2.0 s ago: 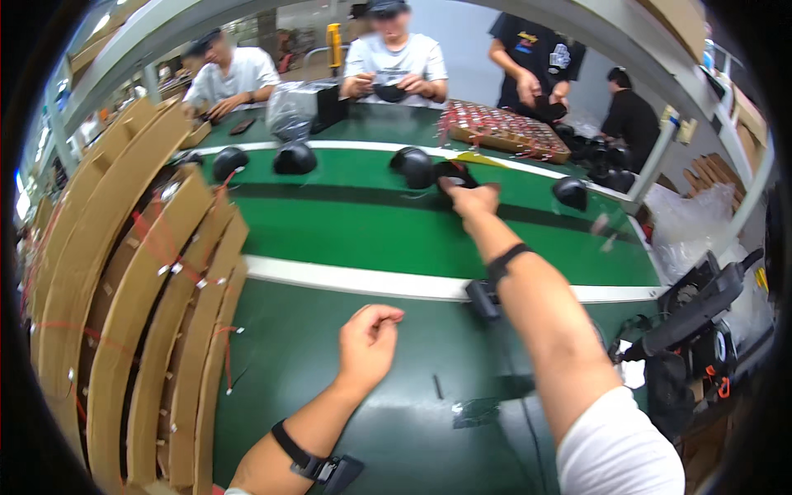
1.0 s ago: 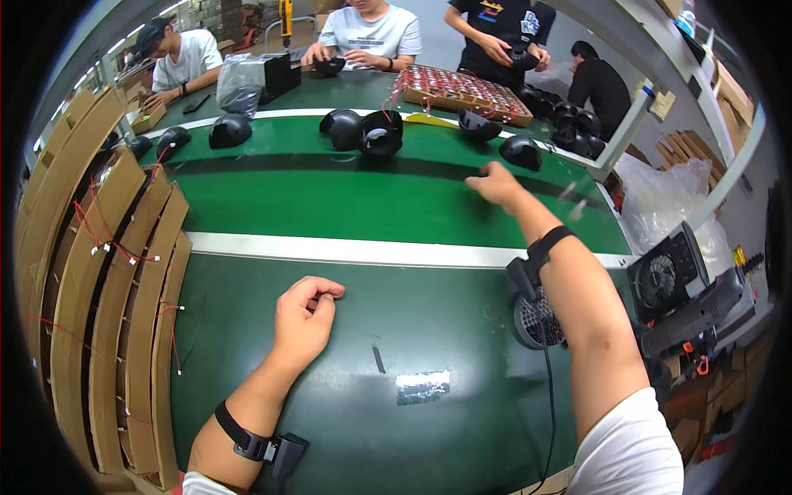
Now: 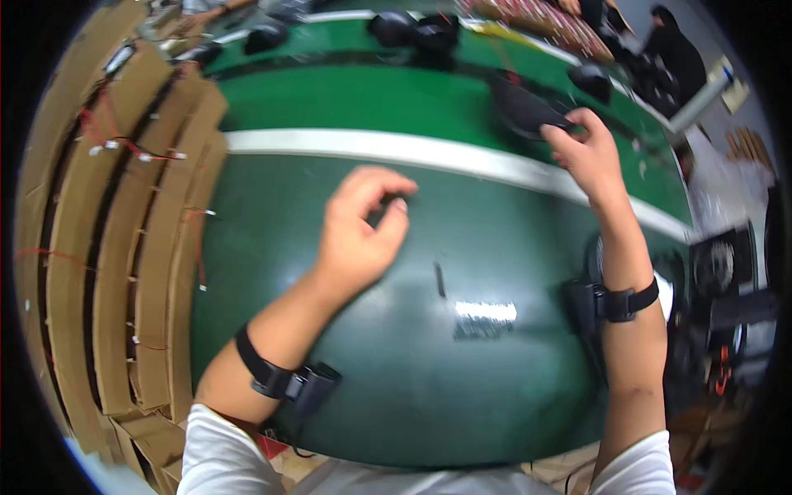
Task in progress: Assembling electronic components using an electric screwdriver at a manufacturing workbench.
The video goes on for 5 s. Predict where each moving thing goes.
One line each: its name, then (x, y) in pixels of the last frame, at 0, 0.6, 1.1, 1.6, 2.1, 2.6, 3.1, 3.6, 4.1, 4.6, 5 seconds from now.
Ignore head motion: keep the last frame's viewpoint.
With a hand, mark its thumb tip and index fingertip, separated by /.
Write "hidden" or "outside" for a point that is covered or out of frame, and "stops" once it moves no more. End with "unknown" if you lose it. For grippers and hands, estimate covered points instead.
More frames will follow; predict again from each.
black speaker housing: (526, 109) (538, 313) (541, 297) (537, 291) (514, 292) (528, 294) (543, 297) (545, 302) (547, 321) (535, 321) (531, 321)
dark gray electric screwdriver: (742, 309) (742, 309) (742, 309) (742, 309) (742, 309) (742, 309) (742, 309) (742, 309) (742, 295) (701, 231) (695, 235)
left hand: (396, 203)/(407, 189) (477, 363)/(471, 330) (477, 349)/(490, 301) (498, 375)/(498, 289) (498, 377)/(505, 303) (491, 368)/(515, 331) (487, 371)/(514, 327) (483, 371)/(509, 329) (460, 365)/(494, 331) (464, 371)/(485, 331) (466, 373)/(487, 332)
right hand: (545, 131)/(559, 131) (530, 375)/(547, 349) (527, 392)/(543, 357) (526, 355)/(518, 305) (523, 355)/(516, 310) (525, 351)/(514, 304) (526, 345)/(509, 305) (541, 339)/(529, 295) (754, 281)/(763, 268) (714, 184)/(711, 189) (687, 211)/(689, 205)

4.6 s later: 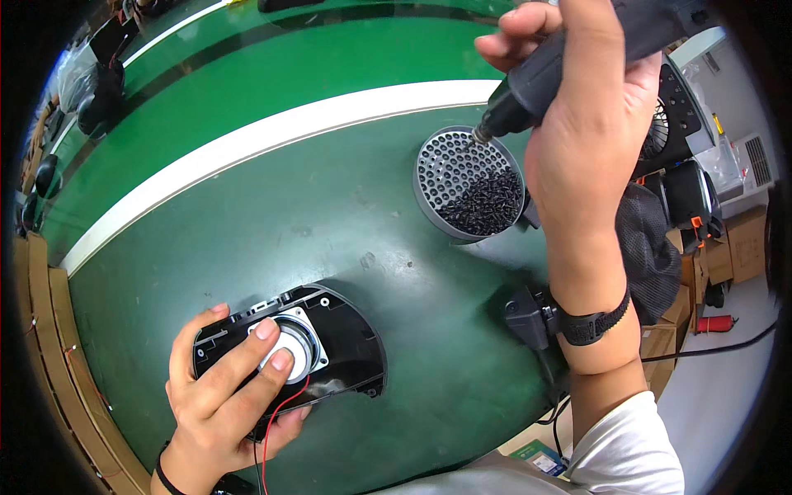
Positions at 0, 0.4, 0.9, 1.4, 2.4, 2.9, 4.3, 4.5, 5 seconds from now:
black speaker housing: (292, 351) (299, 349) (294, 349) (302, 350) (292, 345) (302, 343) (285, 351) (285, 348) (282, 336)
dark gray electric screwdriver: (588, 56) (583, 67) (576, 64) (696, 220) (451, 407) (426, 421) (604, 71) (601, 72) (609, 128)
left hand: (297, 408)/(280, 361) (301, 408)/(285, 361) (291, 409)/(279, 361) (316, 410)/(299, 358) (307, 399)/(292, 356) (307, 399)/(296, 352) (300, 426)/(263, 349) (297, 410)/(261, 341) (298, 398)/(269, 335)
right hand: outside (533, 25)/(535, 18) (521, 25)/(523, 22) (765, 266)/(760, 254) outside/(149, 464) outside/(143, 421) (531, 55)/(530, 72) (528, 56)/(527, 79) (670, 79)/(646, 59)

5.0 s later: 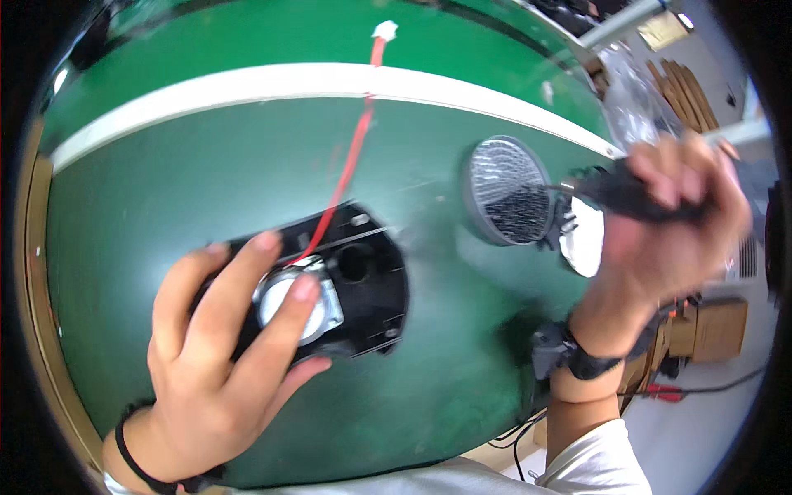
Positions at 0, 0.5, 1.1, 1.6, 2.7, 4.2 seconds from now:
black speaker housing: (309, 291) (214, 309) (180, 318) (127, 346) (134, 430) outside
dark gray electric screwdriver: (662, 192) (586, 371) (484, 380) (440, 392) hidden hidden
left hand: (298, 366)/(307, 286) (303, 349)/(336, 287) (316, 367)/(325, 289) (319, 345)/(340, 284) (305, 336)/(278, 192) (253, 252)/(222, 164)
right hand: (720, 175)/(711, 157) (703, 428)/(725, 345) (559, 469)/(633, 288) (494, 461)/(609, 325) (348, 357)/(376, 191) outside

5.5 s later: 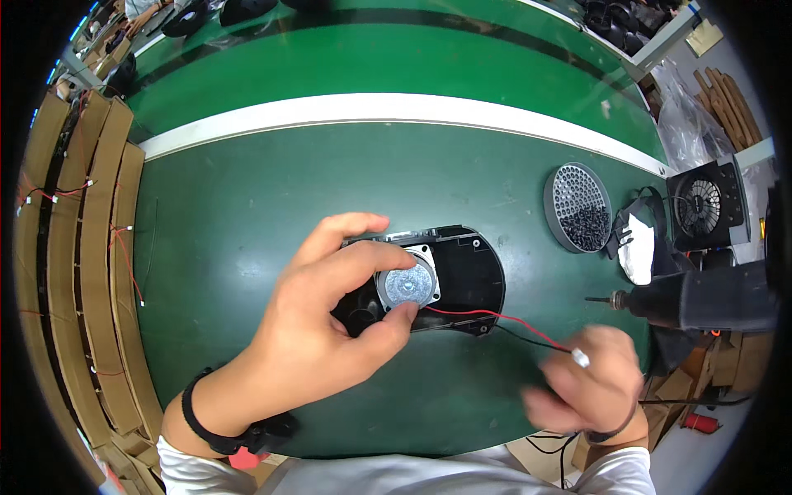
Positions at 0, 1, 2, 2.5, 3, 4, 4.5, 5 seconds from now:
black speaker housing: (418, 282) (408, 286) (408, 285) (421, 279) (596, 238) (539, 249) (548, 237) (407, 267)
dark gray electric screwdriver: (705, 298) (705, 298) (705, 298) (705, 298) (731, 184) (681, 155) (683, 160) (679, 289)
left hand: (393, 316)/(403, 270) (435, 358)/(415, 240) (433, 360)/(416, 237) (422, 370)/(440, 295) (398, 351)/(421, 298) (381, 345)/(396, 298) (382, 343)/(404, 292) (401, 341)/(427, 292)
right hand: (526, 382)/(527, 371) (446, 318)/(468, 279) (450, 313)/(467, 274) (695, 385)/(725, 325) (749, 159)/(741, 133) (662, 124)/(670, 114) (674, 123)/(672, 122) unknown

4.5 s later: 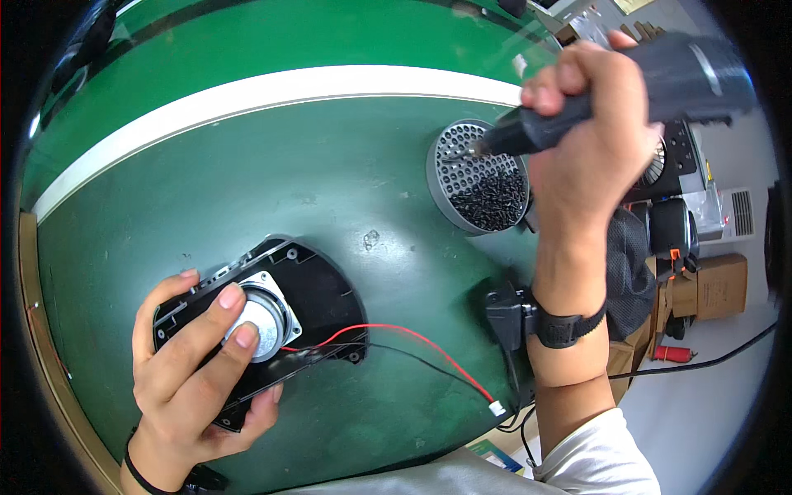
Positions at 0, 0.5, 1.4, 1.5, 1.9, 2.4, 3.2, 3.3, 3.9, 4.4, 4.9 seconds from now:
black speaker housing: (262, 328) (285, 315) (288, 316) (288, 315) (287, 312) (261, 325) (260, 338) (266, 336) (276, 337) (288, 324) (289, 317)
dark gray electric screwdriver: (619, 94) (652, 295) (406, 402) (396, 393) (343, 431) outside (648, 122) (645, 124) (648, 134) (628, 385) (414, 448)
left hand: (253, 388)/(245, 336) (271, 383)/(265, 335) (281, 385)/(261, 336) (282, 385)/(261, 337) (283, 385)/(262, 336) (280, 380)/(267, 336) (264, 445)/(258, 388) (264, 447)/(264, 393) (276, 411)/(274, 357) (287, 393)/(287, 350) (289, 399)/(287, 350)

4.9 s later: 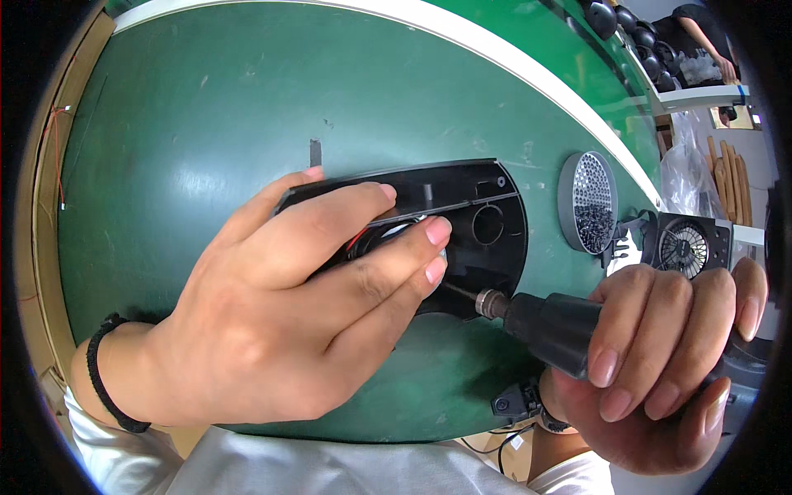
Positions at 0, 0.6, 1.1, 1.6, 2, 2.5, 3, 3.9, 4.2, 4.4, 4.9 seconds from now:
black speaker housing: (408, 238) (414, 245) (402, 225) (407, 275) (382, 215) outside outside stops
black speaker housing: hidden hidden hidden outside outside outside outside (427, 228) (416, 248) (408, 259) (410, 253)
dark gray electric screwdriver: (637, 346) (624, 345) (685, 332) (735, 335) stops
left hand: (357, 326)/(414, 268) (361, 330)/(416, 272) (343, 308)/(398, 252) (363, 325)/(416, 263) (212, 43)/(267, 17) (229, 52)/(229, 20) (247, 58)/(249, 23) (346, 280)/(377, 212) (387, 296)/(423, 233) (389, 305)/(417, 237) (387, 299)/(417, 237)
right hand: (717, 405)/(742, 305) (685, 406)/(717, 304) (725, 400)/(756, 271) unknown

